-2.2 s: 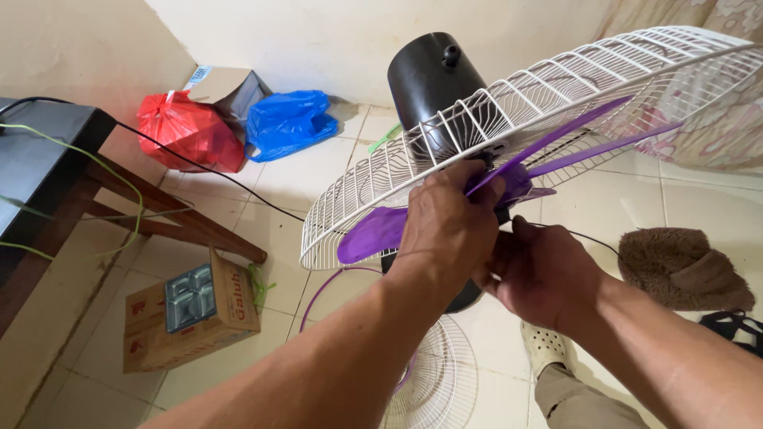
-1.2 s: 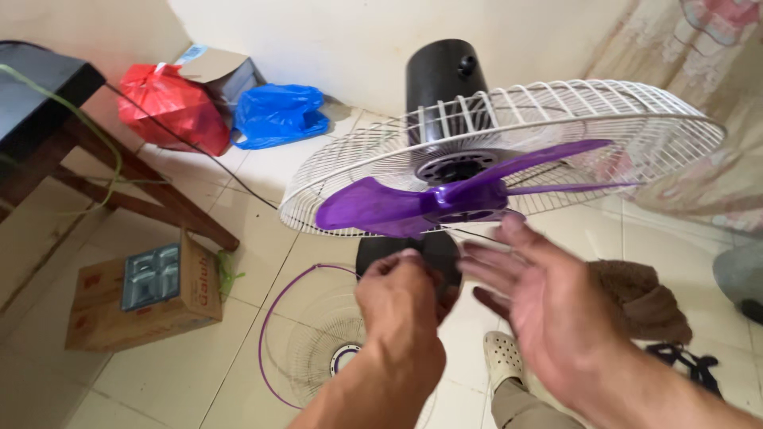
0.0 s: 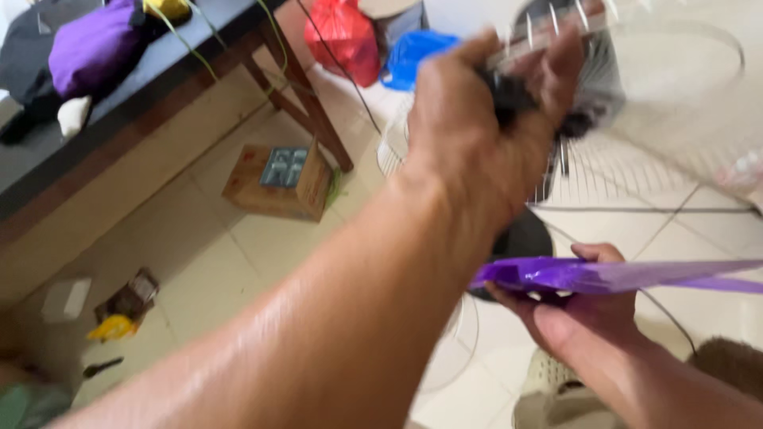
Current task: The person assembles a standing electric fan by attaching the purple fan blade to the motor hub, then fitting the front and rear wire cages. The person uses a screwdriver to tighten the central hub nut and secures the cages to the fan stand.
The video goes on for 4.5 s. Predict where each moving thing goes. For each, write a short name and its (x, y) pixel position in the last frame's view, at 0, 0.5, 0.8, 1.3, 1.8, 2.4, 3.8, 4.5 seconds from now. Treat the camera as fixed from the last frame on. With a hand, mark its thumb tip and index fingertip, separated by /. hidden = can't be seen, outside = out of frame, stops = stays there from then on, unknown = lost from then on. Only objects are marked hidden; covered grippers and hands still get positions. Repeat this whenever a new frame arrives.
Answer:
purple five-blade fan propeller: (554, 276) (592, 413) (549, 413) (537, 277) stops
black blade cap: (505, 95) (507, 343) (526, 367) (542, 388) (555, 308) stops
white wire rear fan cage: (584, 101) hidden hidden hidden hidden hidden (539, 68) (528, 65)
black ring lock nut: hidden hidden hidden hidden hidden hidden (550, 144) (538, 122)
black fan motor head on stand: (566, 48) hidden hidden hidden hidden hidden outside outside
left hand: (485, 28)/(538, 32) (528, 296)/(520, 296) (526, 349)/(515, 343) (523, 352)/(510, 344) (516, 358)/(506, 344) (540, 343)/(549, 315) (473, 33)/outside (426, 20)/outside
right hand: (588, 232)/(544, 234) (626, 323)/(613, 333) (557, 346)/(581, 347) (549, 358)/(561, 355) (553, 353)/(555, 350) (638, 327)/(641, 315) (579, 135)/(557, 126) (557, 121)/(553, 120)

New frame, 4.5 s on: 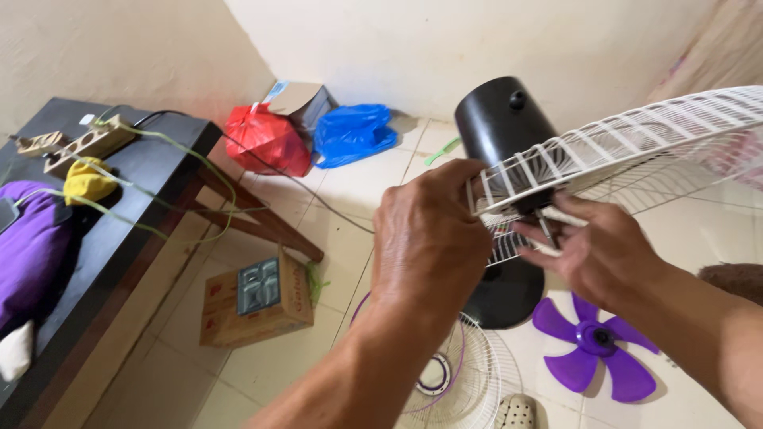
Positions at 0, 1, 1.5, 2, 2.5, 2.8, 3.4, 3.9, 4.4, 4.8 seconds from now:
white wire rear fan cage: (536, 191) (553, 183) (554, 160) (549, 162) (548, 159) (551, 165) (549, 165) (547, 164) (545, 167) (563, 193)
black ring lock nut: (534, 203) (553, 201) (553, 164) (547, 164) (544, 162) (547, 166) (544, 167) (543, 165) (544, 167) (567, 210)
left hand: (464, 204)/(487, 162) (482, 214)/(472, 132) (403, 217)/(404, 195) (402, 215)/(398, 193) (404, 210)/(402, 201) (408, 206)/(404, 202) (407, 209)/(407, 203) (406, 210)/(410, 202) (409, 209)/(408, 206) (419, 223)/(420, 235)
right hand: (552, 200)/(544, 196) (566, 184)/(549, 185) (581, 170)/(551, 179) (573, 164)/(549, 180) (564, 154)/(546, 162) (575, 158)/(540, 183) (568, 160)/(542, 181) (566, 157)/(542, 174) (561, 173)/(539, 182) (556, 191)/(557, 193)

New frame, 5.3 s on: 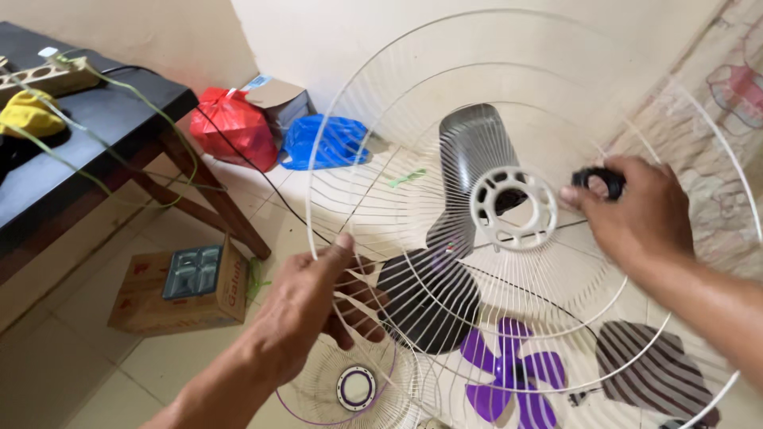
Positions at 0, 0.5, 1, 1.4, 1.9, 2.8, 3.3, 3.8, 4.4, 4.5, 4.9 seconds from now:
white wire rear fan cage: (514, 209) (333, 178) (314, 198) (348, 202) (533, 327) outside outside stops
black ring lock nut: (597, 182) (385, 124) (361, 150) (402, 150) (618, 275) outside outside stops
small black knob pin: hidden hidden hidden hidden (713, 343) outside outside stops
left hand: (346, 235)/(370, 280) (191, 281)/(248, 306) (171, 311)/(228, 333) (194, 321)/(255, 344) outside outside outside outside outside outside unknown
right hand: (560, 196)/(607, 167) (543, 119)/(546, 117) (499, 97)/(505, 96) (494, 147)/(497, 106) outside/(734, 351) outside outside outside outside outside unknown

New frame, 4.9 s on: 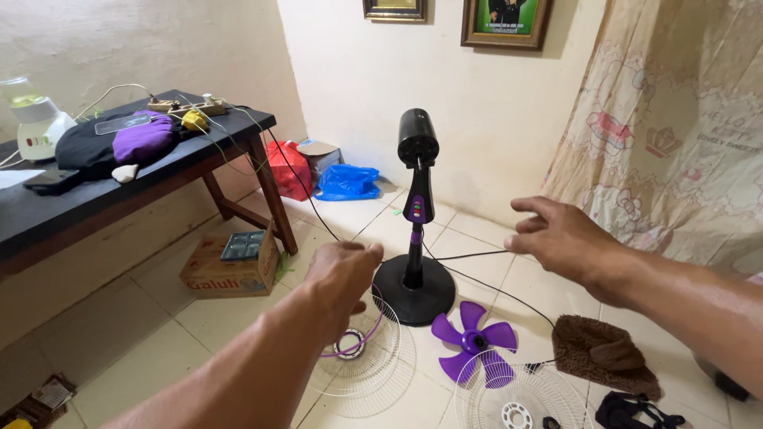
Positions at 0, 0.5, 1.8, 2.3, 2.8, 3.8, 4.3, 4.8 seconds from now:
white wire rear fan cage: (516, 415) (516, 415) (516, 415) (515, 412) (467, 346) (504, 268) (489, 215) (465, 183)
black ring lock nut: (551, 423) (551, 423) (551, 423) (540, 414) (540, 382) (540, 292) (503, 236) (481, 216)
small black knob pin: (552, 424) (552, 424) (552, 424) outside (543, 417) (530, 378) (519, 347) (519, 347)
left hand: (380, 247)/(372, 256) (390, 247)/(386, 263) (502, 397)/(491, 398) (457, 382)/(457, 389) (417, 335)/(417, 340) (428, 255)/(431, 246) (452, 181)/(451, 186) (452, 135)/(463, 130)
right hand: (503, 240)/(520, 207) (508, 250)/(528, 225) outside outside (549, 411)/(550, 415) (535, 275)/(525, 279) (501, 208)/(493, 218) (473, 193)/(474, 203)

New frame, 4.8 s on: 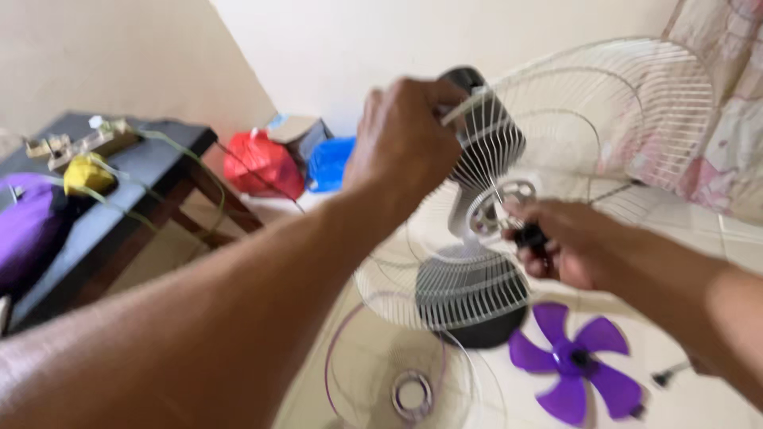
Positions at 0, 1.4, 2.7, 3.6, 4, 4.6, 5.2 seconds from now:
white wire rear fan cage: (501, 210) (507, 162) (504, 146) (495, 147) (492, 157) (488, 161) (495, 154)
black ring lock nut: (531, 238) (534, 224) (525, 208) (521, 198) (527, 198) (551, 198) (540, 171)
left hand: (452, 119)/(471, 97) (531, 43)/outside (521, 63)/(541, 5) (437, 100)/(470, 50) (435, 85)/(460, 45) (432, 84)/(454, 59) (434, 86)/(456, 48)
right hand: (509, 203)/(513, 220) (515, 196)/(516, 200) (515, 191)/(512, 190) (511, 184)/(514, 184) (508, 191)/(505, 181) (523, 189)/(519, 187) (537, 158)/(539, 162)

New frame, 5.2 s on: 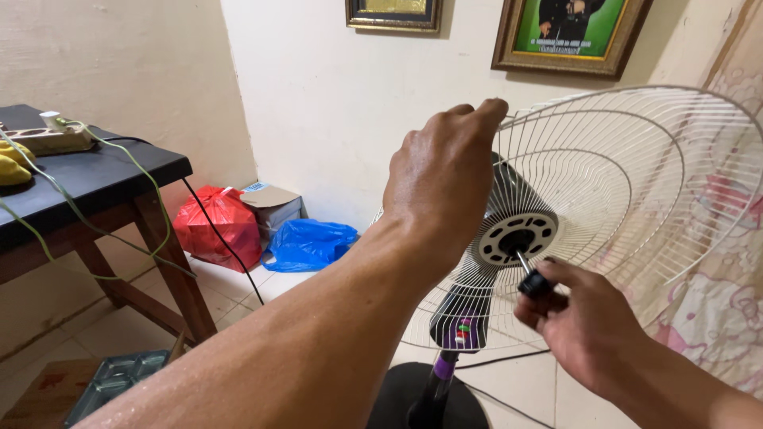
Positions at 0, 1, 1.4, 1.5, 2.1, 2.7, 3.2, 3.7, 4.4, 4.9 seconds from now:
white wire rear fan cage: (516, 238) (514, 236) (512, 228) (511, 228) (508, 229) (502, 225) (503, 224) (507, 225) stops
black ring lock nut: (538, 282) (524, 268) (530, 273) (530, 275) (522, 238) (514, 236) (514, 233) (520, 235) stops
left hand: (462, 146)/(494, 115) (424, 159)/(463, 116) (437, 150)/(471, 111) (437, 149)/(470, 110) (435, 143)/(465, 110) (435, 144)/(466, 107) (435, 145)/(467, 107) stops
right hand: (546, 264)/(544, 270) (521, 259)/(532, 263) (528, 265)/(534, 270) (529, 267)/(536, 271) (509, 240)/(529, 245) (522, 225)/(519, 239) (513, 238)/(532, 239) (510, 224)/(529, 234) (527, 222)/(512, 238) (518, 223)/(515, 249)

